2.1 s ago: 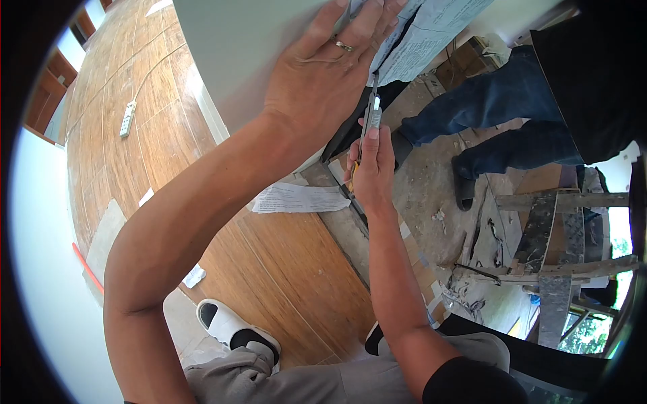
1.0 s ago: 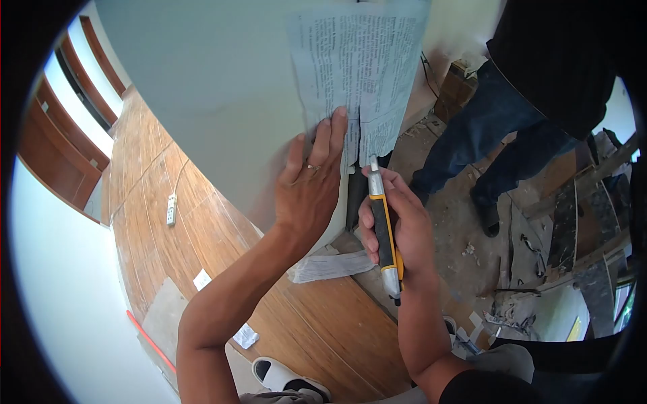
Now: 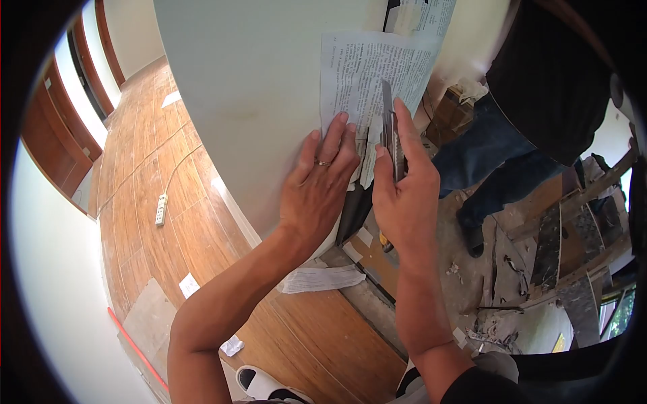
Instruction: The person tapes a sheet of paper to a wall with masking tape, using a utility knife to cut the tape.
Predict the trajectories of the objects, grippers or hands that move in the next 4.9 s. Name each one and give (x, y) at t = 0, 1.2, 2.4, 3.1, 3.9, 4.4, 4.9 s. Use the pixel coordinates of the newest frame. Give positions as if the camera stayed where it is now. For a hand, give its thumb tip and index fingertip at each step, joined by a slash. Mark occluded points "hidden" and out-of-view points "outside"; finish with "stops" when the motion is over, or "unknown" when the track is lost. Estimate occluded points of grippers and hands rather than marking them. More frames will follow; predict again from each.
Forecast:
yellow and black utility knife: (390, 160) (389, 153) (383, 169) (374, 163) (368, 175) (398, 147) (398, 137)
left hand: (337, 172)/(346, 146) (335, 171)/(349, 139) (336, 172)/(347, 142) (343, 156)/(341, 124) (345, 159)/(342, 126) (355, 144)/(357, 112) (354, 146)/(356, 113)
right hand: (387, 149)/(400, 102) (382, 140)/(394, 95) (378, 158)/(388, 115) (374, 162)/(386, 118) (366, 182)/(376, 144) (390, 138)/(401, 91) (390, 119)/(400, 74)

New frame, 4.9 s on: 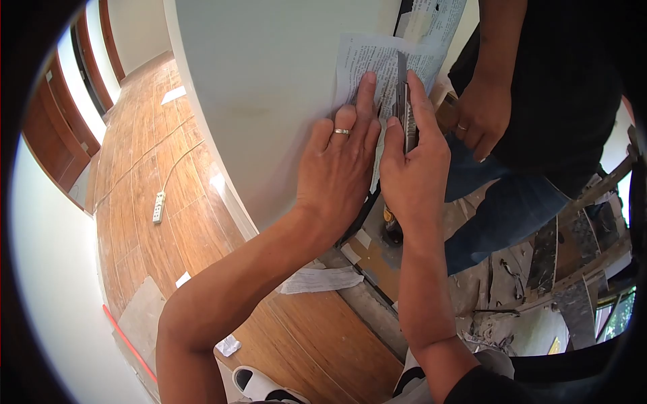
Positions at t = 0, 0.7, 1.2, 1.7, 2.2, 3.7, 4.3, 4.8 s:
yellow and black utility knife: (404, 139) (402, 139) (405, 136) (403, 140) (399, 149) (408, 148) (404, 175) (422, 177)
printed paper sheet: (385, 101) (384, 103) (385, 108) (384, 108) (382, 108) (406, 97) (410, 87) (414, 87)
left hand: (360, 148)/(363, 115) (363, 150)/(368, 112) (349, 123)/(373, 75) (344, 123)/(369, 76) (346, 123)/(368, 75) (387, 62)/(393, 30) (387, 57)/(381, 53) (377, 59)/(368, 54)
right hand: (398, 122)/(409, 79) (396, 125)/(407, 78) (395, 123)/(410, 78) (394, 126)/(409, 82) (389, 138)/(404, 92) (409, 126)/(426, 94) (419, 122)/(396, 107) (426, 105)/(406, 88)

